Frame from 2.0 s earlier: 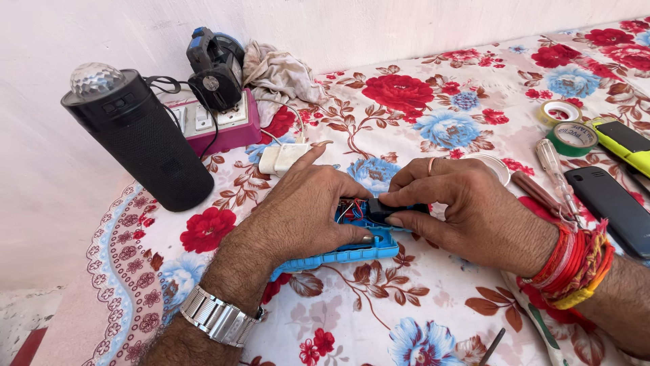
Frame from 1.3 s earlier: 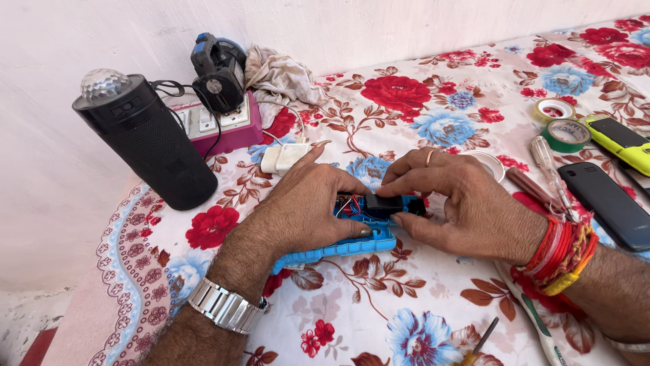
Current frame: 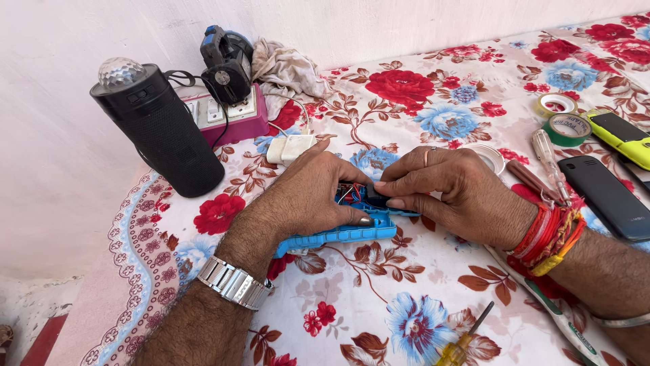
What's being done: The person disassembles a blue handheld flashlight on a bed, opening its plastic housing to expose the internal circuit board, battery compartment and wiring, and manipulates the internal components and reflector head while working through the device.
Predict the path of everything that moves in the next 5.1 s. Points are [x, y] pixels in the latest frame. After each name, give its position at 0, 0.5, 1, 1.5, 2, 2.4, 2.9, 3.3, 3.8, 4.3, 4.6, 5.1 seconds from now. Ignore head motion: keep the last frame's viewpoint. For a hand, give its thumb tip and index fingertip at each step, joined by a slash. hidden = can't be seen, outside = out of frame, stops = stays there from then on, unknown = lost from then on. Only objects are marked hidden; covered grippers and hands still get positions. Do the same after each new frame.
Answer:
blue flashlight cover half: [331, 236] [331, 236] [331, 236] [331, 236] [331, 236] [331, 236] [331, 236] [333, 244] [349, 243] [346, 255] stops
left hand: [367, 228]/[372, 193] [367, 226]/[373, 194] [366, 229]/[372, 195] [360, 230]/[368, 181] [345, 217]/[357, 163] [342, 220]/[346, 155] [299, 275]/[286, 230] [304, 257]/[301, 219] [336, 229]/[330, 196] [280, 188]/[286, 185] [287, 224]/[292, 185] [298, 207]/[304, 194]
right hand: [397, 207]/[377, 190] [400, 205]/[387, 192] [400, 210]/[383, 194] [422, 180]/[396, 166] [426, 173]/[395, 147] [429, 186]/[396, 161] [408, 198]/[389, 171] [377, 274]/[354, 222] [378, 254]/[354, 212] [369, 287]/[366, 241] [368, 170]/[371, 149] [334, 162]/[332, 156]

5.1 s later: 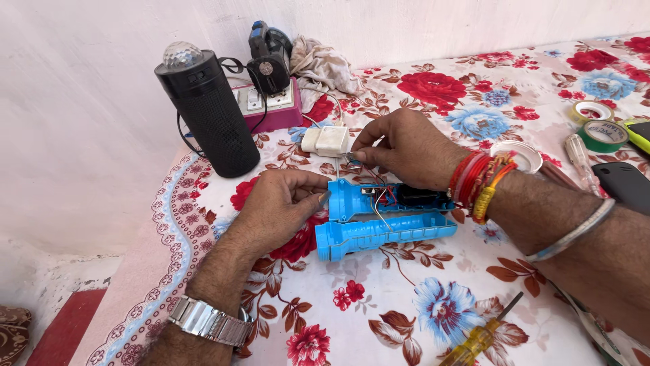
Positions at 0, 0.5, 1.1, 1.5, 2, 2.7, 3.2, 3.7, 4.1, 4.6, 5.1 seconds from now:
blue flashlight housing half with circuit board: [384, 199] [380, 201] [371, 185] [368, 186] [373, 191] [381, 196] stops
silver flashlight reflector: [357, 161] [340, 166] [344, 178] [344, 187] [345, 187] [341, 183] [347, 187] [339, 178] [345, 186] [343, 190] [344, 181]
left hand: [323, 198]/[328, 187] [332, 186]/[334, 177] [326, 182]/[348, 179] [327, 180]/[351, 160] [350, 191]/[350, 170] [334, 190]/[339, 168] [342, 199]/[344, 174] [338, 194]/[335, 162] [345, 200]/[345, 170] [342, 211]/[345, 172] [340, 199]/[338, 163]
right hand: [361, 157]/[358, 151] [357, 182]/[356, 170] [349, 199]/[325, 99] [345, 206]/[331, 104] [354, 213]/[344, 100] [367, 223]/[351, 169] [364, 225]/[354, 172] [363, 224]/[350, 169] [361, 225]/[357, 170] stops

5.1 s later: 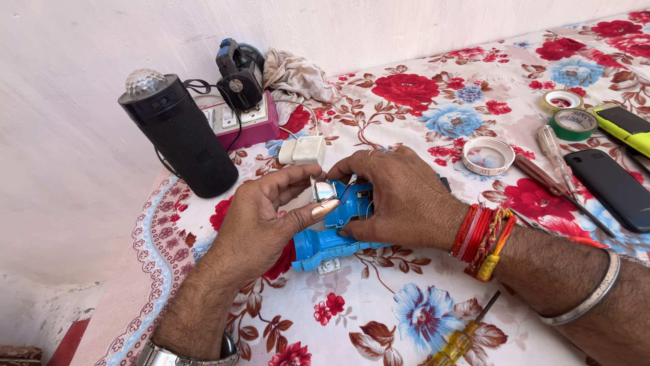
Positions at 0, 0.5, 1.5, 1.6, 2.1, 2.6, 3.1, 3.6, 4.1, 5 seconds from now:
blue flashlight housing half with circuit board: [364, 199] [365, 197] [357, 199] [357, 200] [360, 199] [366, 198] [368, 195] [368, 195] [365, 196] [370, 174]
blue flashlight cover half: [345, 244] [345, 244] [345, 244] [345, 244] [345, 244] [345, 244] [345, 244] [345, 244] [345, 244] [349, 225]
black rectangular battery: hidden hidden hidden hidden hidden hidden [398, 190] [398, 190] [393, 190] [400, 168]
silver flashlight reflector: [323, 191] [332, 191] [331, 199] [331, 199] [331, 201] [333, 203] [325, 199] [325, 199] [322, 202] [325, 178]
left hand: [323, 209]/[320, 172] [337, 212]/[333, 174] [329, 225]/[334, 169] [329, 226]/[333, 172] [336, 225]/[329, 166] [335, 229]/[333, 181] [326, 213]/[314, 168] [331, 212]/[323, 175] [331, 210]/[320, 177] [327, 263]/[285, 150]
right hand: [347, 232]/[338, 181] [347, 226]/[341, 171] [336, 232]/[336, 143] [337, 232]/[337, 142] [343, 230]/[337, 138] [352, 227]/[338, 128] [430, 147]/[419, 125] [422, 206]/[400, 157] [411, 214]/[389, 147] [409, 193]/[407, 123]

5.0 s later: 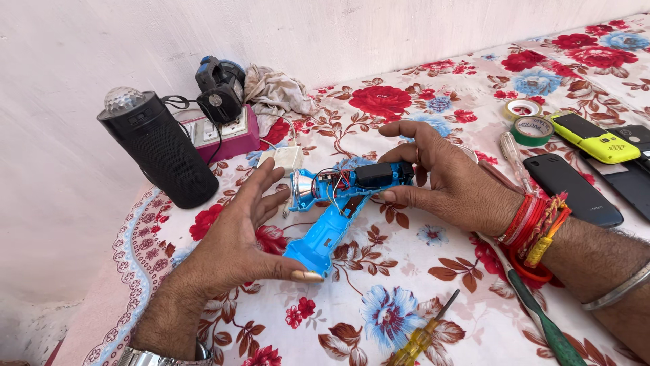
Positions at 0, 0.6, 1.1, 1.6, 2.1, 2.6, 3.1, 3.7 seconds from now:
blue flashlight housing half with circuit board: [348, 182] [351, 168] [350, 181] [353, 185] [349, 187] [317, 176] [310, 179] [306, 198]
blue flashlight cover half: [326, 232] [337, 235] [346, 251] [357, 255] [356, 261] [309, 241] [300, 249] [290, 269]
black rectangular battery: [374, 176] [380, 159] [379, 171] [381, 176] [377, 180] [339, 161] [330, 165] [328, 188]
silver flashlight reflector: [304, 187] [301, 170] [305, 190] [306, 195] [299, 200] [267, 194] [259, 197] [256, 209]
left hand: [306, 270]/[268, 160] [257, 182]/[253, 141] [324, 220]/[312, 155] [332, 226]/[309, 156] [332, 220]/[311, 153] [294, 203]/[278, 157] [287, 208]/[269, 158] [288, 223]/[272, 166]
right hand: [385, 199]/[382, 133] [394, 182]/[390, 113] [394, 194]/[387, 126] [395, 198]/[386, 126] [391, 200]/[379, 120] [397, 151]/[374, 159] [382, 170]/[367, 180] [381, 174]/[358, 172]

